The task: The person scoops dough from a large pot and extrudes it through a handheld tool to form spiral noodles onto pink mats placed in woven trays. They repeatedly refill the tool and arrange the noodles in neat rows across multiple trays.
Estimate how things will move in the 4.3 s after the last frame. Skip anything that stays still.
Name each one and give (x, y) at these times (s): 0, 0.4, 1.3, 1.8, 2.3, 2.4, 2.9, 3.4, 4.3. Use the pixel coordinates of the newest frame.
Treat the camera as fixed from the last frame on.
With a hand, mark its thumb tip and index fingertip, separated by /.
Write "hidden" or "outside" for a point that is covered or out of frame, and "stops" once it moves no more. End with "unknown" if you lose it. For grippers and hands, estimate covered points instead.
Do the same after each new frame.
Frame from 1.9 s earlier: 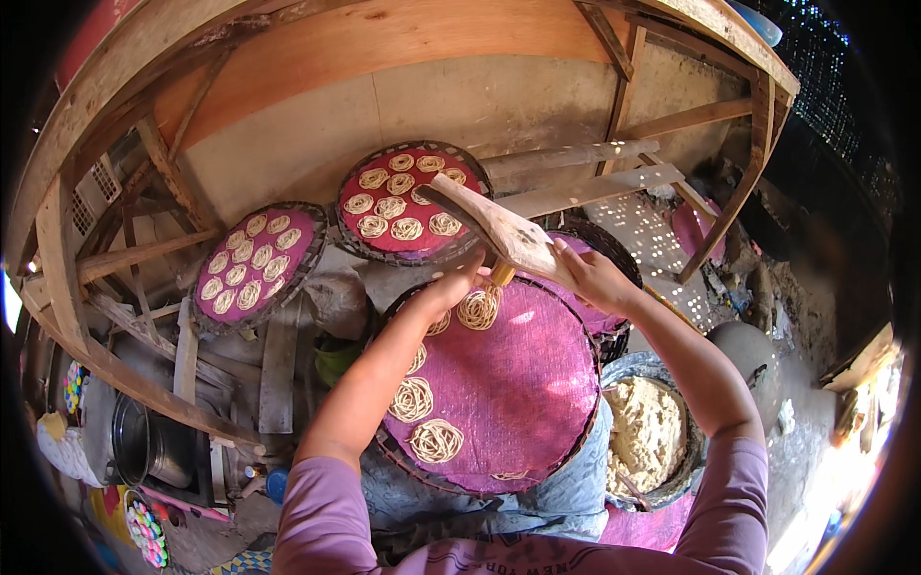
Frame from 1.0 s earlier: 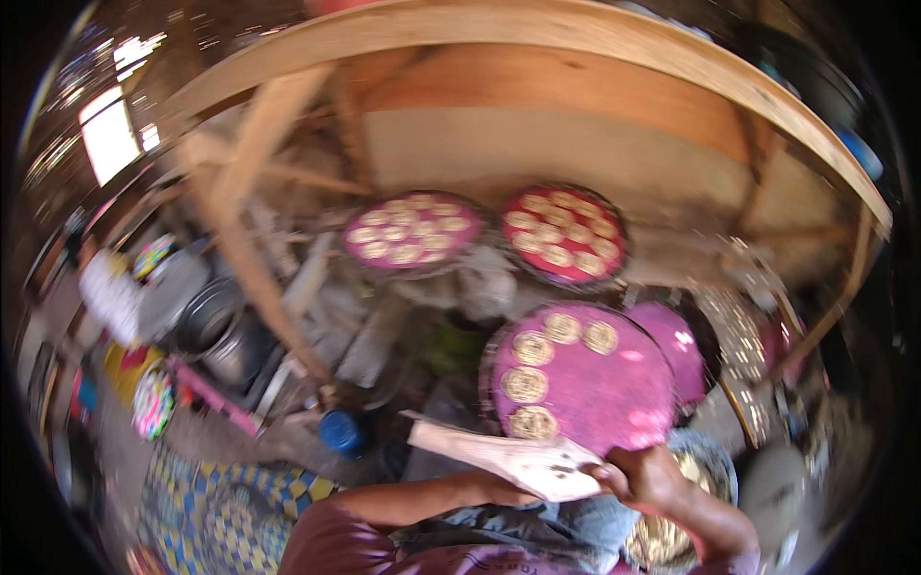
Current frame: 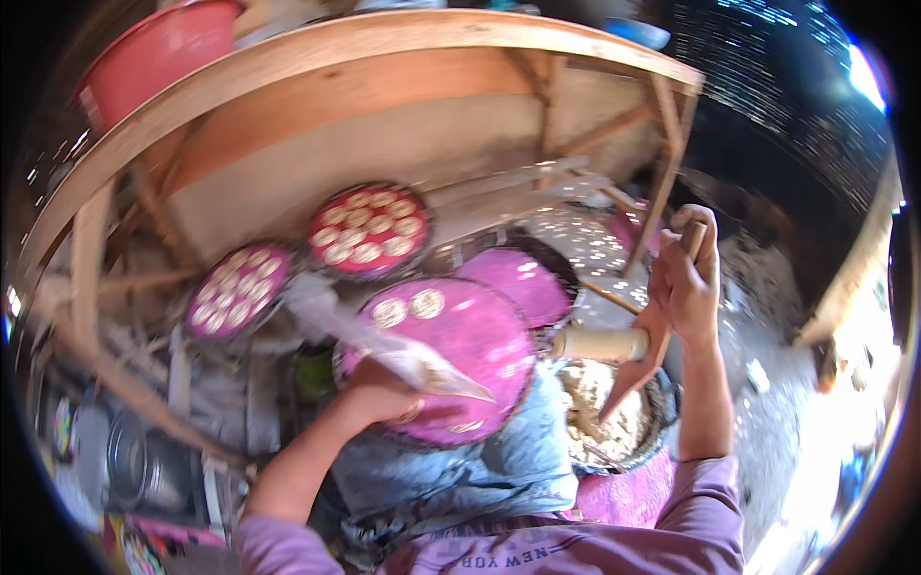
wooden press plunger with crossbar handle: (648, 342) (594, 318) hidden hidden (554, 266) (546, 264) (522, 265) (555, 267) (540, 266)
wooden press base with brass nozzle: (406, 359) (460, 311) (452, 248) (525, 302) (604, 317) (621, 323) (607, 288) (640, 314) (631, 259)
long dough spatula: (596, 453) (599, 449) (604, 443) (587, 436) (684, 389) (685, 364) (719, 336) (698, 329) (653, 330)
left hand: (449, 391)/(443, 373) (491, 292)/(496, 284) (467, 256)/(461, 211) (517, 280)/(516, 265) (615, 311)/(613, 303) (626, 310)/(623, 304) (619, 293)/(610, 281) (638, 310)/(635, 294) (636, 250)/(631, 243)
right hand: (665, 244)/(672, 228) (658, 335)/(644, 328) (606, 455)/(605, 452) (585, 448)/(581, 451) (692, 401)/(673, 400) (691, 381)/(679, 376) (728, 378)/(724, 351) (707, 356)/(699, 332) (658, 367)/(655, 346)

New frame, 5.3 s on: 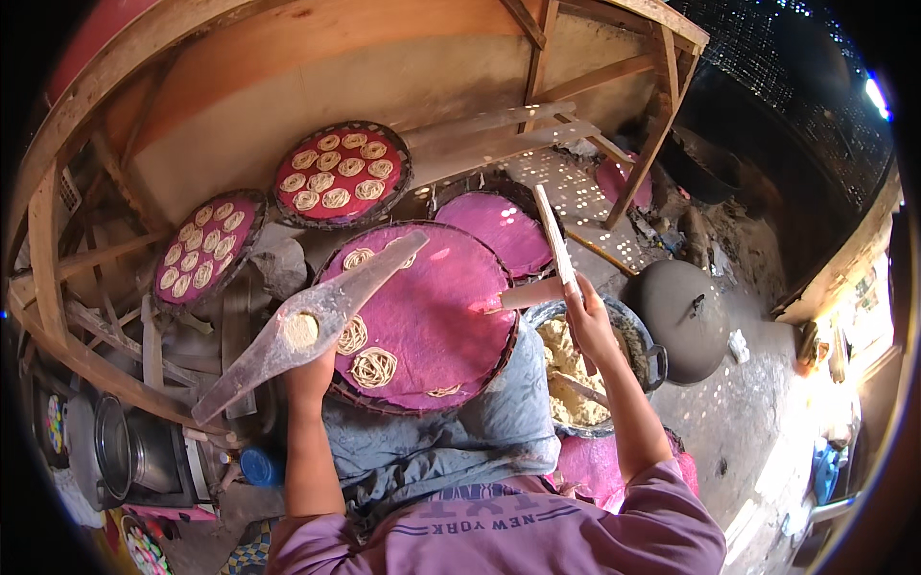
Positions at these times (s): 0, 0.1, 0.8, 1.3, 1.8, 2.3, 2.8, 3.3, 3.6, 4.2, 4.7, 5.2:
wooden press plunger with crossbar handle: (566, 283) (550, 285) (545, 312) (518, 340) (480, 279) (455, 277) (459, 286) (430, 271) (394, 271) (394, 298) (392, 305) (384, 266)
wooden press base with brass nozzle: (301, 331) (299, 341) (440, 348) (472, 376) (445, 322) (435, 317) (450, 325) (439, 309) (402, 317) (403, 342) (390, 345) (386, 296)
left hand: (339, 318)/(325, 303) (329, 338)/(318, 321) (465, 370)/(461, 350) (487, 416)/(487, 389) (332, 206)/(371, 201) (299, 224)/(326, 216) (321, 235)/(343, 233) (292, 256)/(306, 250) (224, 254)/(235, 251) (208, 263)/(218, 265) (206, 256)/(225, 259) (260, 234)/(286, 227)
right hand: (566, 290)/(574, 279) (550, 293)/(563, 275) (552, 343)/(544, 282) (547, 376)/(509, 363) (530, 278)/(503, 342) (493, 274)/(487, 307) (531, 268)/(504, 319) (472, 303)/(448, 341) (454, 339)/(424, 327) (465, 316)/(448, 303) (457, 278)/(435, 311) (423, 259)/(437, 307)

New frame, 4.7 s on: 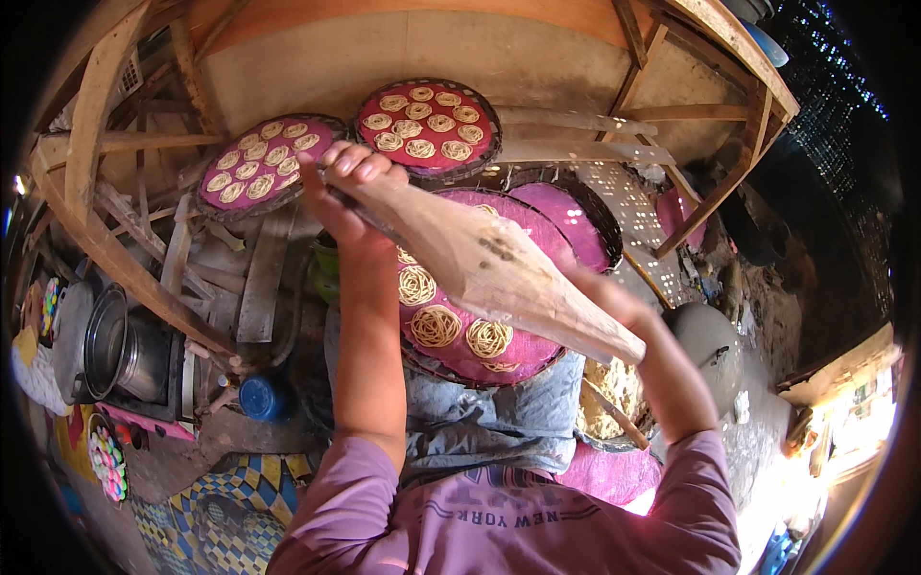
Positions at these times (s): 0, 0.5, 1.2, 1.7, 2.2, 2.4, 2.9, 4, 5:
wooden press plunger with crossbar handle: (497, 266) (480, 226) (501, 234) (477, 211) (489, 188) (481, 190) (495, 201) (559, 243) (581, 278)
wooden press base with brass nozzle: (482, 306) (473, 257) (496, 266) (470, 241) (476, 216) (471, 217) (486, 226) (540, 266) (568, 302)
left hand: (299, 157)/(328, 165) (347, 158)/(382, 158) (372, 160)/(393, 165) (327, 161)/(344, 166) (356, 125)/(397, 130) (357, 136)/(390, 137) (367, 139)/(395, 141) (417, 150)/(459, 164) (452, 188)/(474, 207)
right hand: (560, 258)/(518, 285) (532, 230)/(520, 281) (578, 216)/(531, 269) (491, 276)/(477, 275) (531, 187)/(521, 240) (520, 186)/(521, 240) (533, 193)/(537, 246) (604, 241)/(589, 296) (652, 273)/(591, 307)

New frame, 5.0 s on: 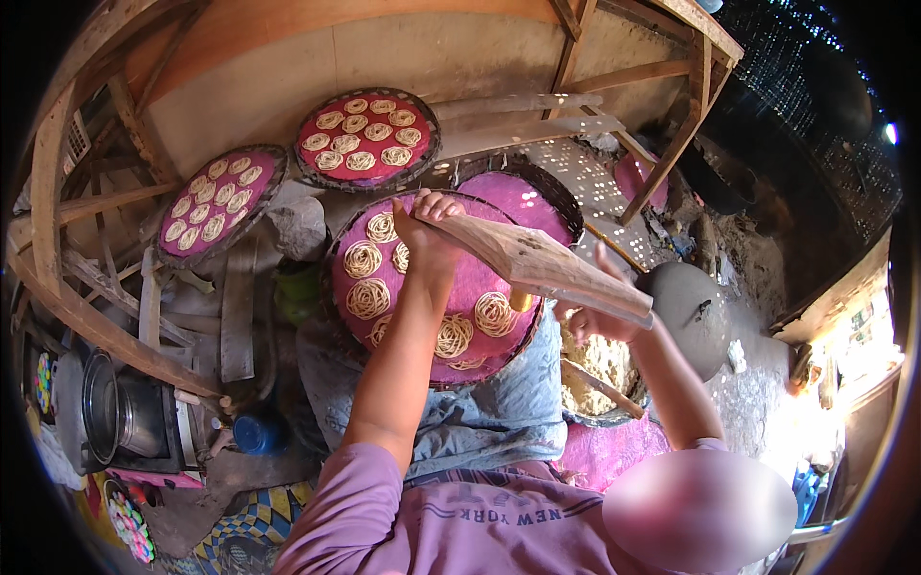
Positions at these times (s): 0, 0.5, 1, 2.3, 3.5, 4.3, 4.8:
wooden press plunger with crossbar handle: (535, 260) (517, 244) (494, 247) (488, 227) (316, 431) (343, 437) (345, 439)
wooden press base with brass nozzle: (527, 287) (513, 272) (490, 284) (485, 253) (309, 408) hidden hidden
left hand: (391, 195)/(414, 210) (370, 201)/(393, 215) (319, 154)/(345, 180) (357, 175)/(371, 188) (116, 372)/(177, 414) (204, 373)/(265, 413) (213, 381)/(275, 420)
right hand: (605, 243)/(549, 289) (538, 271)/(513, 299) (513, 278)/(503, 267) (540, 201)/(493, 254) (494, 302)/(496, 296) (527, 334)/(515, 333) (444, 331)/(438, 323)

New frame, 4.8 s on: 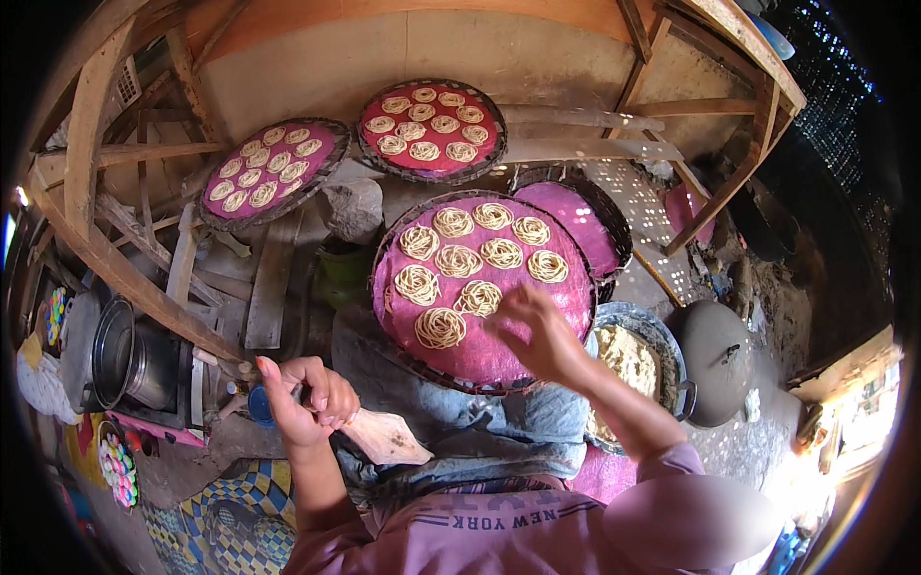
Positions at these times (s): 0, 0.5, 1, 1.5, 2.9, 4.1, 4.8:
wooden press plunger with crossbar handle: (381, 436) (372, 432) (370, 431) (373, 433) (381, 436) (470, 437) (597, 390)
wooden press base with brass nozzle: hidden hidden hidden hidden hidden (469, 425) (620, 350)
left hand: (249, 356)/(310, 405) (249, 364)/(315, 410) (248, 362)/(313, 407) (249, 359)/(313, 406) (263, 369)/(325, 405) (465, 401)/(502, 419) (594, 425)/(624, 407)
right hand: (494, 339)/(490, 330) (461, 304)/(465, 301) (485, 283)/(471, 280) (490, 288)/(470, 285) (471, 301)/(470, 295) (520, 378)/(495, 341) (634, 148)/(560, 115)

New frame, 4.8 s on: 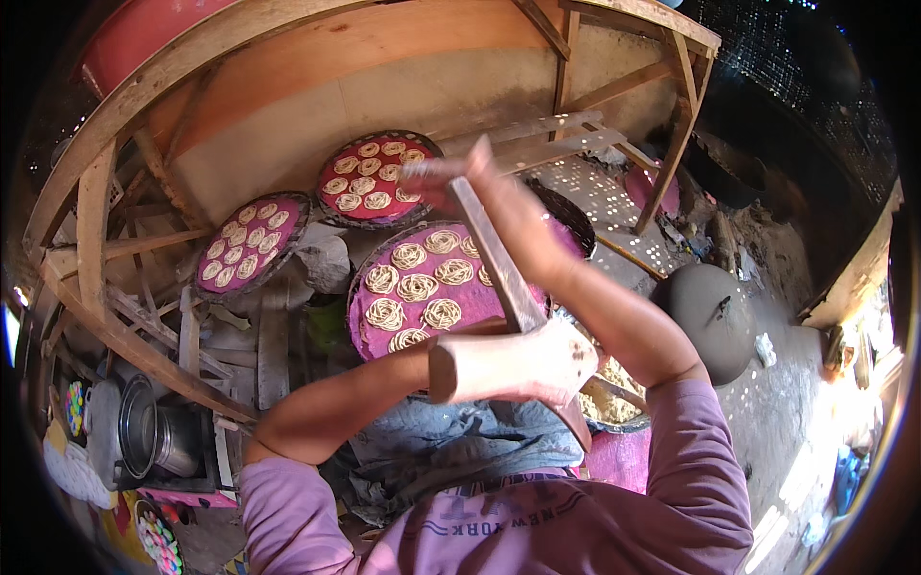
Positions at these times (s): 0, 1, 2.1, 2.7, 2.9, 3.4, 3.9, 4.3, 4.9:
wooden press plunger with crossbar handle: (540, 362) (692, 333) (562, 154) (546, 197) (580, 206) (557, 213) (556, 213) (579, 211) (564, 211)
wooden press base with brass nozzle: (530, 316) (571, 262) (591, 234) (599, 274) (625, 272) (642, 256) (640, 249) (665, 269) (660, 218)
long dough spatula: (622, 392) (622, 392) (604, 418) (660, 384) (690, 354) (686, 302) (697, 298) (696, 291) (688, 287)
left hand: (544, 395)/(572, 372) (600, 282)/(603, 263) (588, 216)/(593, 202) (594, 259)/(595, 249) (631, 278)/(630, 256) (645, 265)/(647, 254) (644, 254)/(641, 245) (657, 270)/(660, 252) (663, 222)/(658, 216)
right hand: (475, 150)/(426, 146) (759, 318)/(758, 318) (613, 423)/(613, 425) (670, 394)/(664, 407) (705, 365)/(684, 374) (717, 349)/(718, 328) (729, 339)/(726, 320) (714, 324)/(716, 303) (682, 321)/(684, 299)

